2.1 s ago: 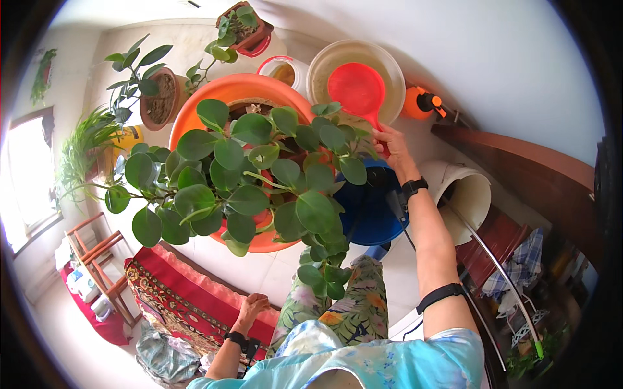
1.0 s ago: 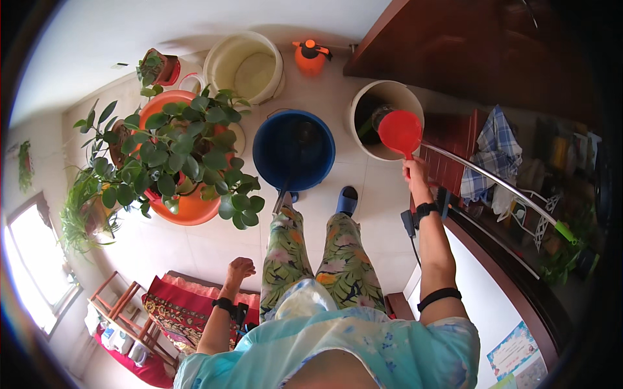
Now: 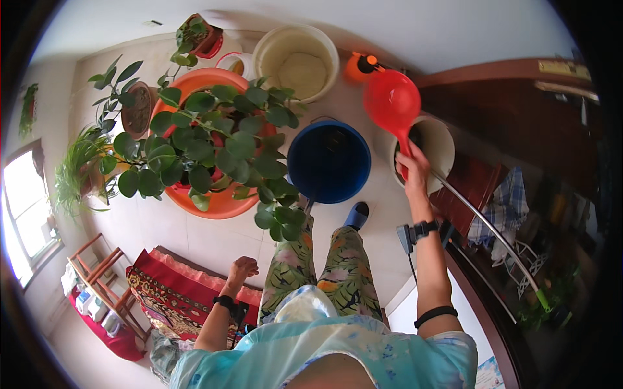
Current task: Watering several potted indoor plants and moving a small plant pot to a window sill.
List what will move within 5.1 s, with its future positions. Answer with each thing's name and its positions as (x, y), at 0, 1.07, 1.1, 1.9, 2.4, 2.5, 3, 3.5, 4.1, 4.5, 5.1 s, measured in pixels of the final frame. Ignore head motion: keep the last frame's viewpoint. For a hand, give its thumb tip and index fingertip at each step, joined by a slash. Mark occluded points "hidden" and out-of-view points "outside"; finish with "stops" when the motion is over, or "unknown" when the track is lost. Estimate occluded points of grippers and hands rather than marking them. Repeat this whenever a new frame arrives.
red plastic water ladle: (392, 101) (304, 70) (304, 69) (433, 158) (449, 172) (451, 170) (400, 106) (308, 72) (286, 52) stops
left hand: (252, 262)/(255, 262) (233, 259)/(237, 260) (233, 259)/(237, 259) (258, 259)/(260, 259) (255, 262)/(256, 262) (256, 261)/(258, 261) (248, 258)/(251, 258) (234, 258)/(237, 258) (248, 272)/(250, 270) (226, 280)/(229, 279) (187, 286)/(190, 285)
right hand: (400, 154)/(403, 138) (326, 95)/(324, 89) (325, 97)/(323, 89) (436, 197)/(437, 186) (443, 198)/(450, 188) (440, 202)/(446, 190) (412, 160)/(410, 148) (331, 93)/(331, 93) (368, 198)/(367, 197) (382, 231)/(383, 232) (221, 240)/(226, 237)

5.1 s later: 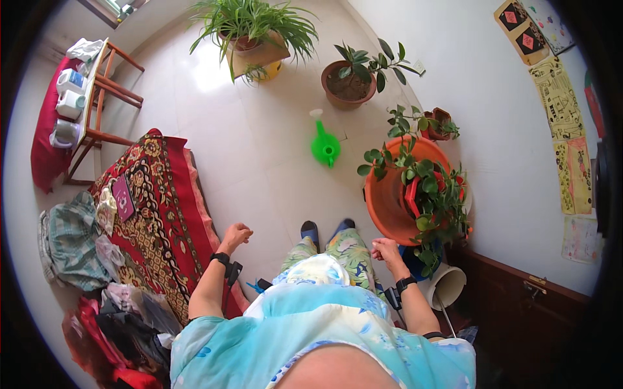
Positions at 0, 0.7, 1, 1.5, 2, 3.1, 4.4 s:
small rectangular pot with trailing plant: (438, 124) (438, 124) (438, 124) (438, 124) (438, 124) (439, 125) (388, 143)
left hand: (250, 231)/(249, 232) (251, 161)/(251, 164) (257, 121)/(257, 125) (265, 93)/(264, 97) (287, 93)/(286, 98) (297, 89)/(296, 93) (363, 112)/(372, 113)
right hand: (374, 242)/(372, 243) (363, 146)/(361, 150) (382, 113)/(380, 116) (431, 125)/(429, 125) (427, 150)/(426, 151) (428, 140)/(431, 142) (366, 164)/(369, 168)

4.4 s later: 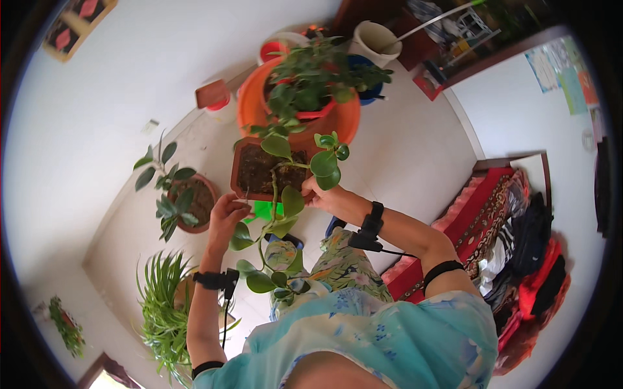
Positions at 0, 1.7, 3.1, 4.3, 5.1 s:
small rectangular pot with trailing plant: (270, 171) (507, 145) (491, 91) (325, 255) outside
left hand: (245, 210)/(241, 198) (457, 83)/(455, 82) (439, 85)/(433, 89) (356, 309)/(349, 300) outside
right hand: (300, 189)/(302, 183) (499, 168)/(500, 165) (494, 113)/(491, 108) (356, 226)/(343, 222) outside

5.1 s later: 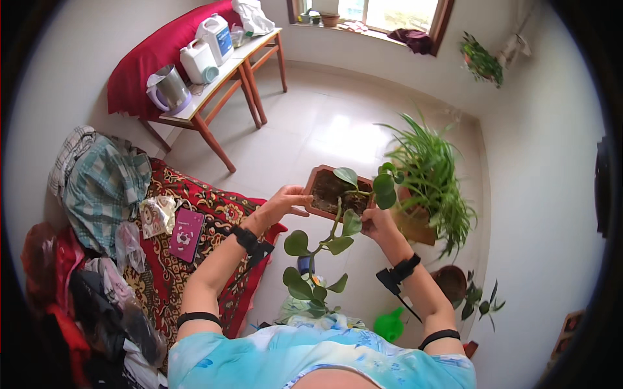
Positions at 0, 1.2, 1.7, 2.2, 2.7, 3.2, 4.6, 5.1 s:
small rectangular pot with trailing plant: (340, 195) (329, 59) (360, 41) (372, 37) (379, 36) stops
left hand: (309, 197)/(311, 199) (293, 62)/(294, 67) (292, 57)/(291, 62) (310, 53)/(308, 57) (315, 49)/(314, 53) (326, 52)/(324, 56) (339, 51)/(338, 51) (342, 61)/(343, 63)
right hand: (362, 219)/(359, 204) (345, 71)/(346, 69) (372, 55)/(374, 54) (382, 50)/(384, 49) (387, 49)/(389, 48) (387, 46)/(389, 45) (367, 94)/(367, 94) (357, 115)/(355, 114)

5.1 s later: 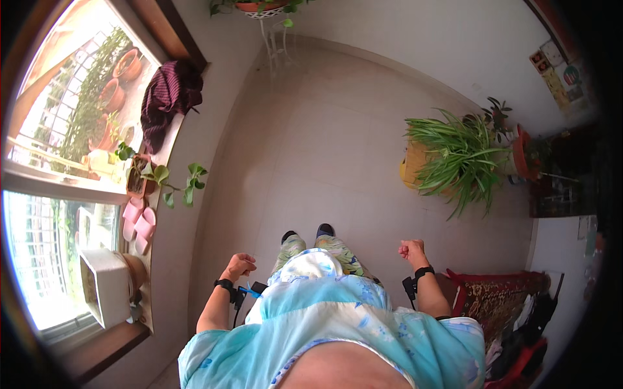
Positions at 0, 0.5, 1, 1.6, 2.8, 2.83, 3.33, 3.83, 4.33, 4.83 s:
left hand: (254, 266)/(253, 262) (265, 219)/(266, 214) (334, 203)/(335, 199) (370, 166)/(368, 164) (420, 219)/(412, 220) (424, 222)/(416, 222) (471, 232)/(467, 237) (480, 226)/(479, 230) (503, 207)/(501, 209) (510, 185)/(507, 187)
right hand: (401, 241)/(402, 245) (387, 302)/(386, 304) (416, 289)/(416, 290) (420, 290)/(418, 293) (462, 293)/(460, 295) (466, 292)/(465, 293) (492, 282)/(491, 283) (509, 271)/(509, 272) (528, 238)/(527, 239) (533, 219)/(532, 220)

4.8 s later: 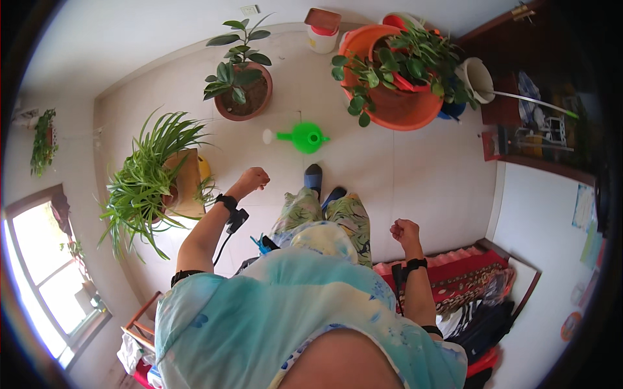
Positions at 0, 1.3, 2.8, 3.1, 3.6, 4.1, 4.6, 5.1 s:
green watering can: (308, 137) (308, 137) (249, 151) (238, 141) stops
rubber plant in round terracotta pot: (243, 91) (243, 91) (243, 91) (243, 91) (243, 91) (244, 92) (255, 94) (231, 106)
left hand: (268, 179)/(267, 181) (272, 154)/(262, 149) (239, 169)/(230, 174) (242, 142)/(241, 145) (217, 105)/(213, 109) (220, 96)/(222, 98) (221, 99)/(221, 101) (206, 130)/(206, 130)
right hand: (400, 220)/(398, 222) (331, 142)/(338, 141) (289, 119)/(295, 122) (299, 92)/(305, 94) (291, 89)/(290, 94) (275, 79)/(279, 85) (277, 80)/(284, 88) (249, 85)/(255, 87)

